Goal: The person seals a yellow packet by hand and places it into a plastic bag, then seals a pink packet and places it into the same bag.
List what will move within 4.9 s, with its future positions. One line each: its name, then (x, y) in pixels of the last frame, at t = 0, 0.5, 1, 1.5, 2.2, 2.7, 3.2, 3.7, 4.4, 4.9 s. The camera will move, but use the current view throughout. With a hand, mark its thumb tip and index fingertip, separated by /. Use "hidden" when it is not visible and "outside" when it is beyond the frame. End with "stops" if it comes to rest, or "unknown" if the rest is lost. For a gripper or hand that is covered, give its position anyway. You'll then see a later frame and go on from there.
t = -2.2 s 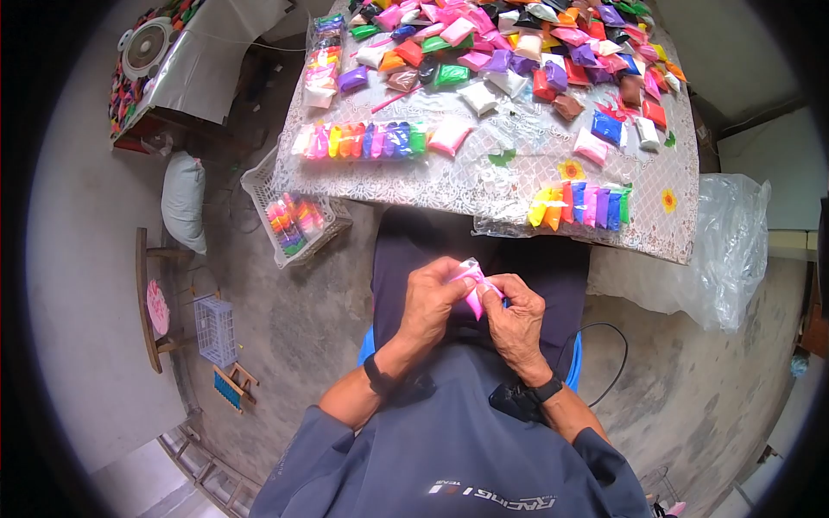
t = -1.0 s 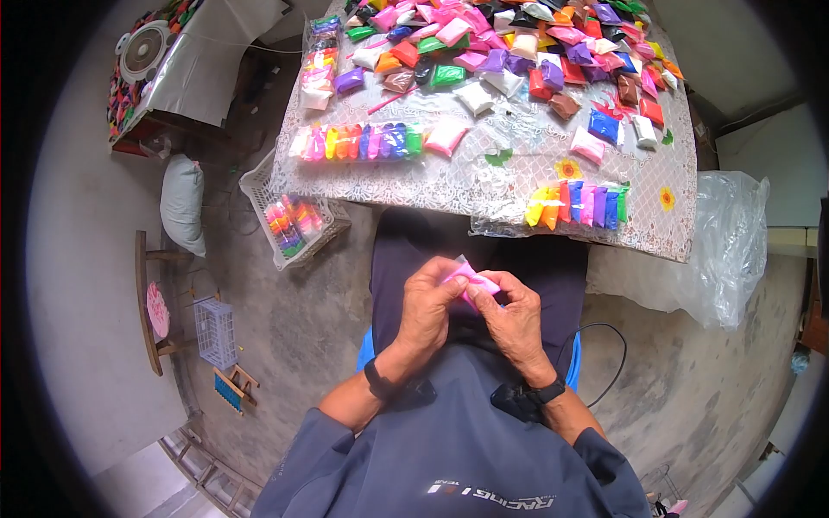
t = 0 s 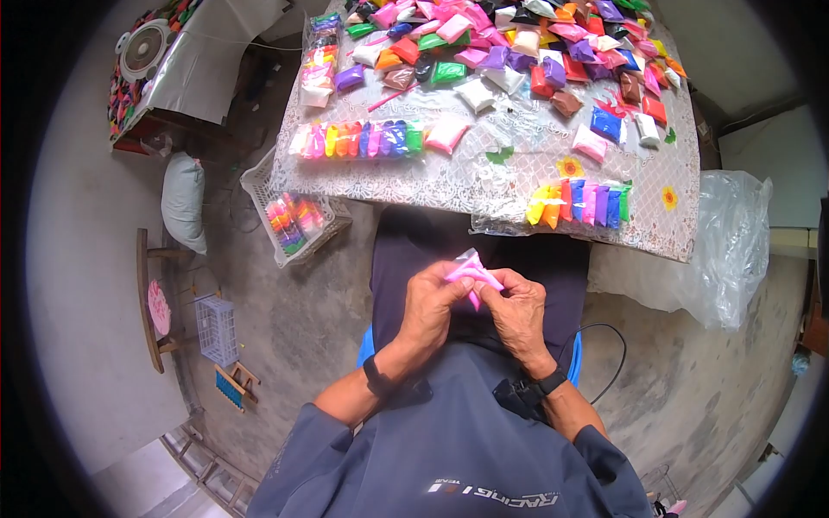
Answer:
left hand: (471, 278)/(471, 269) (466, 278)/(471, 256) (466, 278)/(470, 261) (468, 280)/(471, 267) (469, 279)/(471, 267) (472, 275)/(474, 264) (476, 275)/(476, 269) (477, 277)/(479, 270) (476, 287)/(475, 278) (480, 292)/(479, 283)

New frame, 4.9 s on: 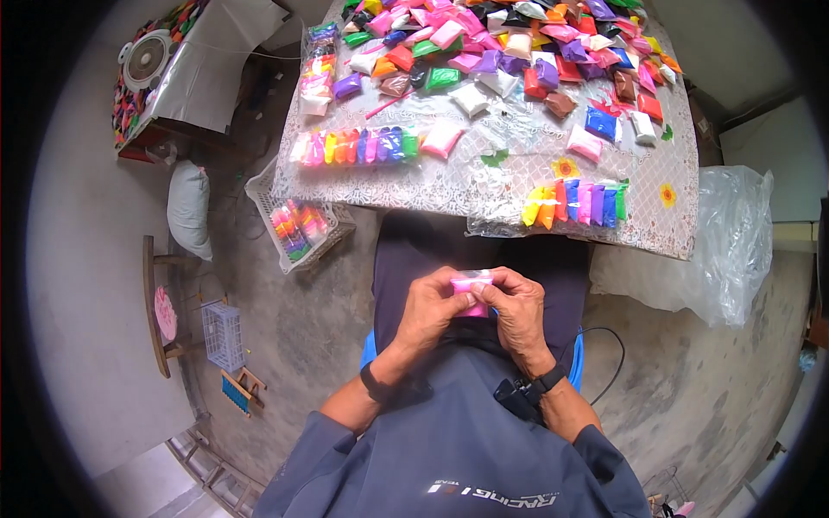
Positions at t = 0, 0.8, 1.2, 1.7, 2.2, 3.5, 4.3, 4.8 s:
pink clay packet: (471, 291) (470, 284) (462, 268) (466, 269) (468, 269) (459, 266) (467, 268) (473, 274)
left hand: (475, 293)/(474, 284) (471, 282)/(475, 266) (461, 267)/(463, 252) (465, 269)/(470, 253) (467, 271)/(468, 255) (460, 263)/(458, 254) (465, 264)/(464, 255) (466, 270)/(467, 265)
right hand: (477, 282)/(475, 276) (484, 269)/(480, 269) (470, 281)/(469, 274) (478, 276)/(477, 283) (478, 275)/(478, 284) (466, 276)/(469, 279) (465, 284)/(459, 285) (477, 284)/(471, 287)

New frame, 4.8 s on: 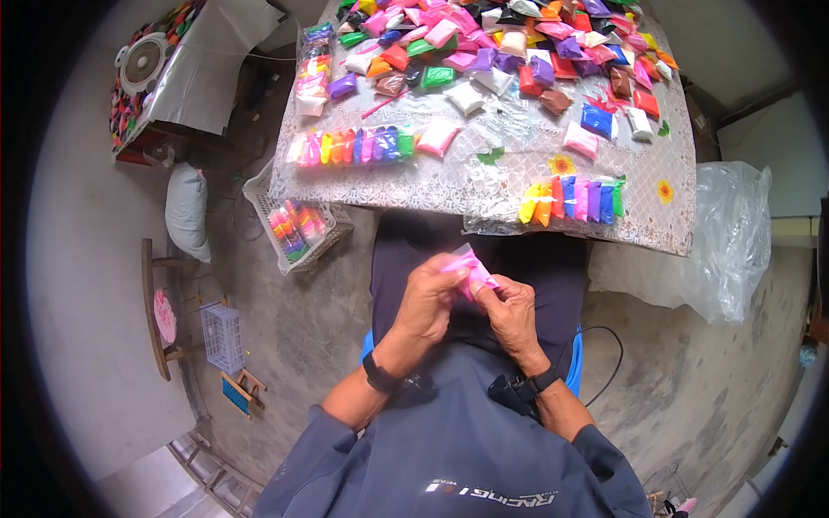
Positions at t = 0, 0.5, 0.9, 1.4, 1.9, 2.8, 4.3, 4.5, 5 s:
pink clay packet: (470, 272) (463, 293) (459, 300) (464, 301) (463, 300) (465, 274) (468, 301) (470, 300) (471, 290)
left hand: (463, 268)/(464, 263) (459, 291)/(463, 280) (464, 293)/(464, 283) (470, 286)/(468, 286) (472, 297)/(471, 286) (472, 289)/(469, 270) (464, 289)/(463, 283) (464, 286)/(463, 282) (470, 287)/(469, 286)
right hand: (474, 282)/(468, 285) (467, 301)/(468, 295) (470, 302)/(471, 296) (473, 296)/(476, 301) (479, 300)/(480, 301) (484, 279)/(478, 283) (470, 294)/(466, 287) (470, 291)/(467, 288) (476, 288)/(471, 288)

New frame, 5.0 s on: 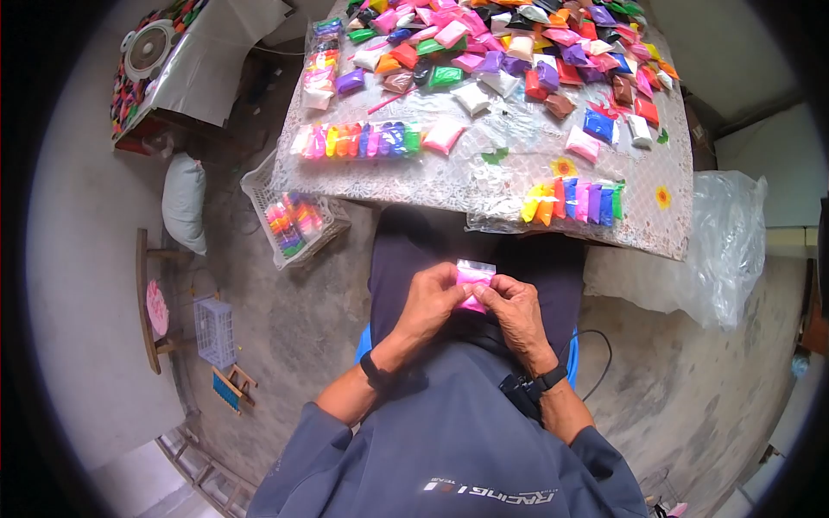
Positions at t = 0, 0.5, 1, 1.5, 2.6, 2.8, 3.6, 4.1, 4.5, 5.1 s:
right hand: (479, 283)/(474, 284) (483, 280)/(481, 290) (477, 285)/(472, 281) (476, 286)/(473, 284) (473, 292)/(468, 298) (471, 304)/(467, 305) (472, 302)/(472, 300) (470, 304)/(470, 308) (478, 295)/(477, 299) (477, 293)/(474, 292)

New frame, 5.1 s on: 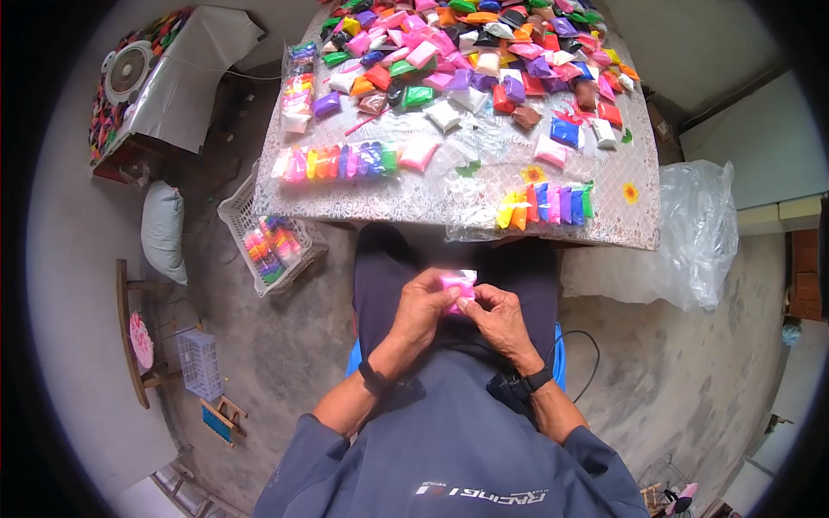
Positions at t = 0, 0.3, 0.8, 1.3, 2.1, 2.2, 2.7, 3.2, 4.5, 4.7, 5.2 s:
left hand: (459, 287)/(459, 276) (457, 289)/(459, 278) (462, 300)/(462, 293) (462, 294)/(458, 290) (468, 304)/(462, 294) (465, 306)/(460, 297) (460, 299)/(459, 297) (458, 285)/(458, 285) (460, 281)/(462, 269) stops
right hand: (463, 299)/(459, 298) (463, 300)/(460, 303) (464, 308)/(466, 310) (459, 306)/(462, 309) (457, 304)/(463, 308) (455, 305)/(461, 308) (457, 306)/(462, 310) (457, 301)/(460, 304) (457, 290)/(454, 291) (459, 286)/(455, 288) (464, 282)/(457, 287)

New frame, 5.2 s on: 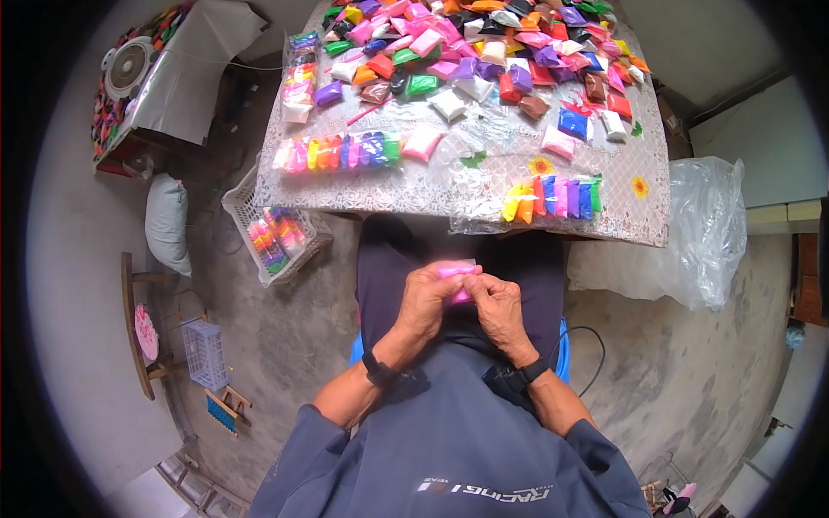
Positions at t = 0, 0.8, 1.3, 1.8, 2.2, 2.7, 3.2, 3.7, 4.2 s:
left hand: (463, 273)/(469, 262) (455, 264)/(465, 259) (455, 261)/(466, 255) (464, 272)/(465, 254) (462, 273)/(463, 251) (452, 265)/(459, 247) (452, 267)/(462, 250) (451, 267)/(463, 254) (459, 268)/(470, 255)
right hand: (467, 276)/(461, 281) (461, 280)/(457, 283) (465, 278)/(460, 283) (468, 279)/(463, 287) (468, 280)/(462, 281) (461, 282)/(457, 277) (454, 288)/(456, 286) (451, 289)/(452, 298) (458, 287)/(457, 291)

